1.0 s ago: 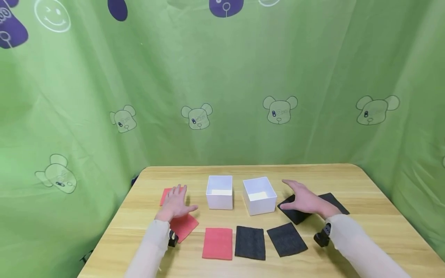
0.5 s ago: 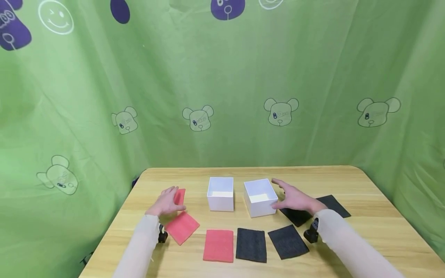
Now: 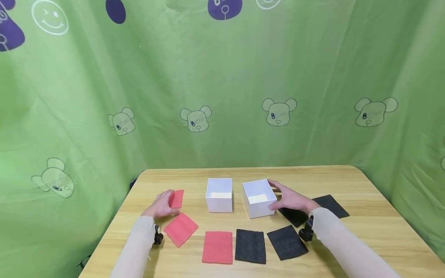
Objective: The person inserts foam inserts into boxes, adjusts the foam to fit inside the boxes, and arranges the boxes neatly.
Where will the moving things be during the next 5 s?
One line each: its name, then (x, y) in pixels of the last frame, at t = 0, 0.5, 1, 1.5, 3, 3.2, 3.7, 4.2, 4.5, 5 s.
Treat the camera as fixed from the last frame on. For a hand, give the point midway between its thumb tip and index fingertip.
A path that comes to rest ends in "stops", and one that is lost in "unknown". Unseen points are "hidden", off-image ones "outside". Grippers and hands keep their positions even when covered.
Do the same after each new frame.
red foam square: (175, 199) (175, 199) (175, 200) (177, 203) (199, 184) (209, 183) (234, 184) (249, 186) (257, 188) (262, 191)
left hand: (189, 199) (188, 198) (189, 199) (189, 201) (211, 180) (221, 179) (246, 182) (261, 183) (269, 186) (273, 189)

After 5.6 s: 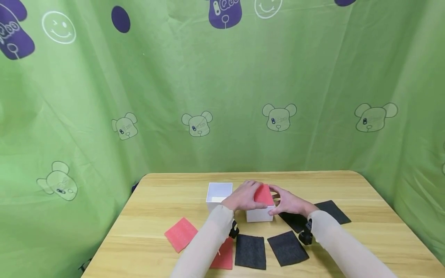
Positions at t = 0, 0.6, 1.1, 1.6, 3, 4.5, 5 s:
left hand: (275, 193) (276, 195) (278, 195) (278, 195) (282, 198) (280, 201) (260, 189)

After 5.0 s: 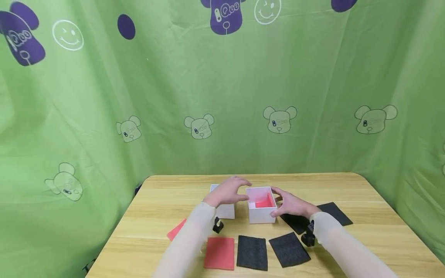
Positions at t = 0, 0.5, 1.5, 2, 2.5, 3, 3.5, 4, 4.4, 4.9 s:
red foam square: (177, 232) (177, 232) (188, 234) (190, 231) (192, 218) (207, 199) (231, 192) (243, 193) (253, 197) (257, 198)
left hand: (261, 190) (219, 198) (203, 232) (205, 228) (205, 215) (219, 197) (243, 191) (258, 192) (266, 195) (269, 196)

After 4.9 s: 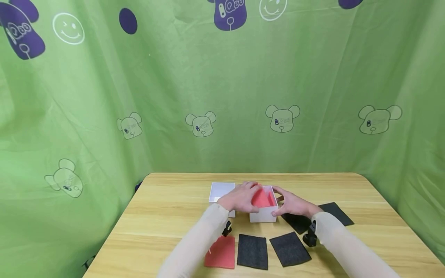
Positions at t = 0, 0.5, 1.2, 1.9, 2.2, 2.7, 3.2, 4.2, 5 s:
left hand: (271, 196) (275, 197) (278, 196) (279, 196) (280, 196) (281, 195) (282, 195) (275, 195) (269, 196)

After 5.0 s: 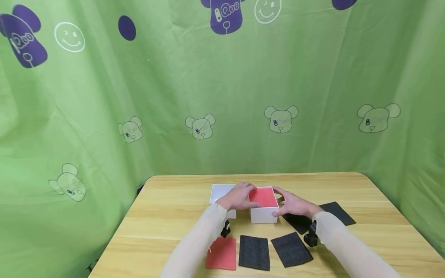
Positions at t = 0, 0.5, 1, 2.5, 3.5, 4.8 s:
left hand: (269, 196) (267, 197) (270, 196) (272, 197) (240, 200) (235, 245)

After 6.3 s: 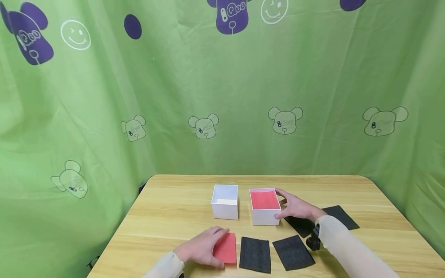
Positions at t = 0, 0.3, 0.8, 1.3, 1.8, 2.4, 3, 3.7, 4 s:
red foam square: (225, 248) (226, 239) (243, 225) (254, 213) (265, 202) (267, 199) stops
left hand: (238, 244) (240, 235) (256, 222) (267, 211) (276, 201) (277, 197) (279, 198) stops

